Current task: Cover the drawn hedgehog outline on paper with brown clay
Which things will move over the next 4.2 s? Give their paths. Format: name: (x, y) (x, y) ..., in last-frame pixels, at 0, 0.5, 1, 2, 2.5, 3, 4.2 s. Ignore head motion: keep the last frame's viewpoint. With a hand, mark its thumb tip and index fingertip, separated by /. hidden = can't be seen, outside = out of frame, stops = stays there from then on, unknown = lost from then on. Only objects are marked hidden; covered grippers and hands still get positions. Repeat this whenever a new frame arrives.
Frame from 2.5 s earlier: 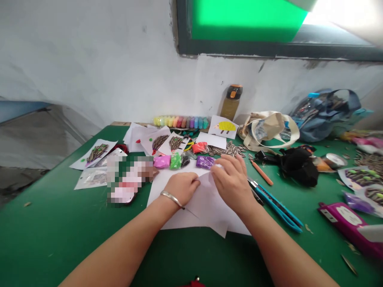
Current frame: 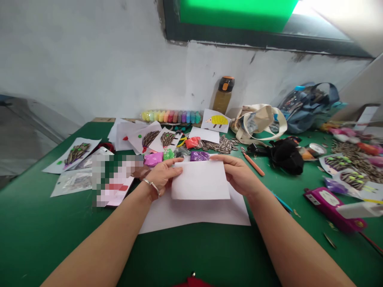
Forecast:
small white paper sheet: (200, 180) (196, 176) (195, 171) (198, 175) (198, 175) (197, 176) (198, 186)
left hand: (186, 169)/(183, 159) (184, 164)/(182, 157) (184, 164)/(181, 164) (182, 160)/(178, 165) (182, 159)/(180, 163) (182, 160)/(180, 165) (186, 164)/(183, 167)
right hand: (217, 166)/(212, 159) (214, 165)/(211, 164) (212, 159)/(212, 166) (217, 155)/(215, 164) (218, 155)/(216, 164) (217, 157)/(214, 164) (212, 166)/(210, 165)

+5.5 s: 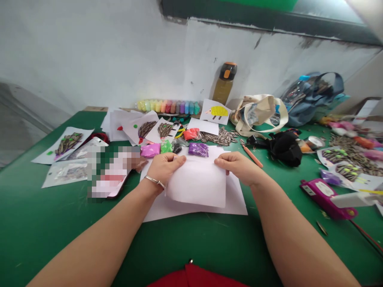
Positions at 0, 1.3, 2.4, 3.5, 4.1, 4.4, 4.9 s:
small white paper sheet: (197, 183) (194, 160) (214, 197) (203, 196) (199, 184) (199, 188) (202, 185)
left hand: (190, 158)/(182, 165) (178, 151)/(175, 163) (203, 177)/(185, 185) (194, 166)/(188, 174) (184, 160)/(177, 169) (177, 152)/(174, 161) (201, 192)/(205, 177)
right hand: (214, 161)/(220, 171) (212, 149)/(213, 160) (206, 169)/(209, 176) (202, 175)/(207, 180) (218, 168)/(220, 173) (217, 171)/(219, 176) (216, 162)/(217, 168)

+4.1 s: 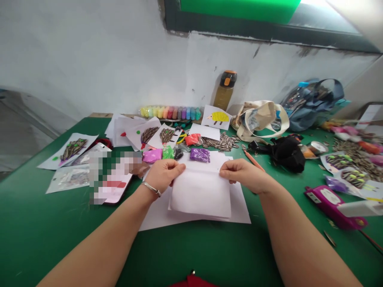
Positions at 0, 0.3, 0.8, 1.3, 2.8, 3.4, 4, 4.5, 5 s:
small white paper sheet: (201, 191) (201, 194) (204, 192) (206, 191) (206, 191) (206, 193) (205, 193) (203, 186) (194, 163)
left hand: (186, 166)/(179, 176) (180, 159)/(177, 167) (203, 199)/(208, 183) (206, 201)/(208, 182) (210, 215)/(208, 181) (210, 215)/(208, 183) (209, 215)/(208, 189) (204, 201)/(206, 192) (191, 171)/(188, 163)
right hand: (220, 174)/(222, 179) (219, 177)/(222, 182) (218, 168)/(220, 174) (234, 170)/(231, 176) (228, 208)/(218, 208) (227, 212)/(218, 214) (224, 182)/(217, 175) (217, 175)/(216, 179) (213, 168)/(210, 162)

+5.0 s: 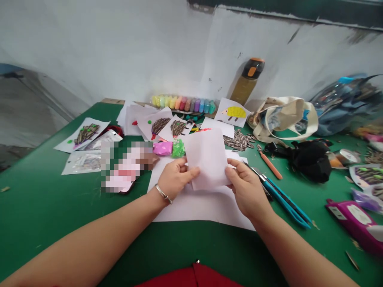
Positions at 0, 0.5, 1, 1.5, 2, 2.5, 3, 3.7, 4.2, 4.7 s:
small white paper sheet: (206, 159) (211, 160) (212, 159) (218, 154) (212, 155) (213, 156) (213, 154) (219, 166) (223, 170) (223, 175)
bag of brown clay: (147, 159) (146, 157) (182, 151) (193, 152) stops
left hand: (203, 168)/(199, 158) (162, 163)/(161, 157) (181, 160)/(189, 155) (211, 167)/(206, 166) (206, 170)/(199, 172) (209, 171)/(201, 173) (204, 168)/(199, 171) (212, 178)/(202, 183) (213, 184)/(202, 188) (212, 186)/(202, 191)
right hand: (227, 167)/(223, 160) (226, 170)/(222, 170) (228, 171)/(223, 171) (231, 167)/(227, 166) (221, 174)/(223, 184) (222, 172)/(229, 184) (221, 174)/(228, 186) (229, 171)/(228, 179) (240, 164)/(244, 177) (253, 157)/(251, 167)

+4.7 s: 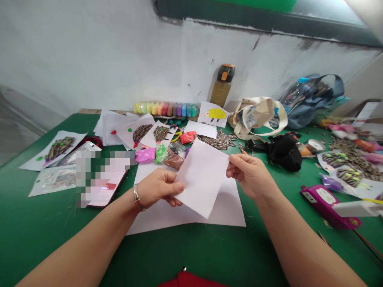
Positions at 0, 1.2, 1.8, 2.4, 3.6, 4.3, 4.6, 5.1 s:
small white paper sheet: (202, 177) (192, 164) (195, 167) (200, 174) (197, 182) (189, 187) stops
left hand: (191, 189)/(183, 195) (185, 177)/(177, 181) (185, 179)/(177, 184) (186, 187)/(181, 194) (204, 209)/(207, 189) (200, 206)/(205, 188) (198, 200)/(204, 186) (198, 197)/(204, 185)
right hand: (229, 156)/(229, 165) (200, 189)/(206, 200) (199, 194)/(203, 208) (214, 168)/(219, 180) (207, 191)/(219, 203) (207, 201)/(223, 209) (220, 195)/(229, 206) (247, 174)/(245, 169)

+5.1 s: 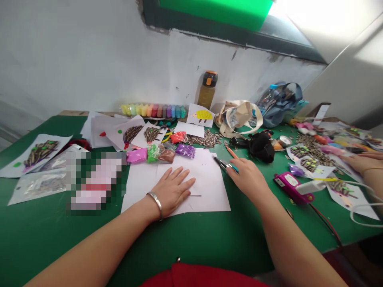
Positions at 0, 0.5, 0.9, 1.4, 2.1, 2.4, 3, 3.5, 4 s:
blue utility knife: (236, 169) (234, 170) (218, 179) (216, 181) (218, 178) (217, 175) (211, 177) stops
left hand: (189, 191)/(195, 180) (190, 192)/(194, 180) (190, 192)/(195, 180) (190, 192)/(195, 179) (190, 194)/(194, 178) (190, 194)/(193, 179) (189, 190)/(191, 170) stops
right hand: (231, 168)/(230, 164) (239, 170)/(237, 165) (223, 186)/(218, 176) (219, 185)/(213, 177) (221, 182)/(218, 174) (219, 178)/(216, 170) (215, 183)/(211, 173) stops

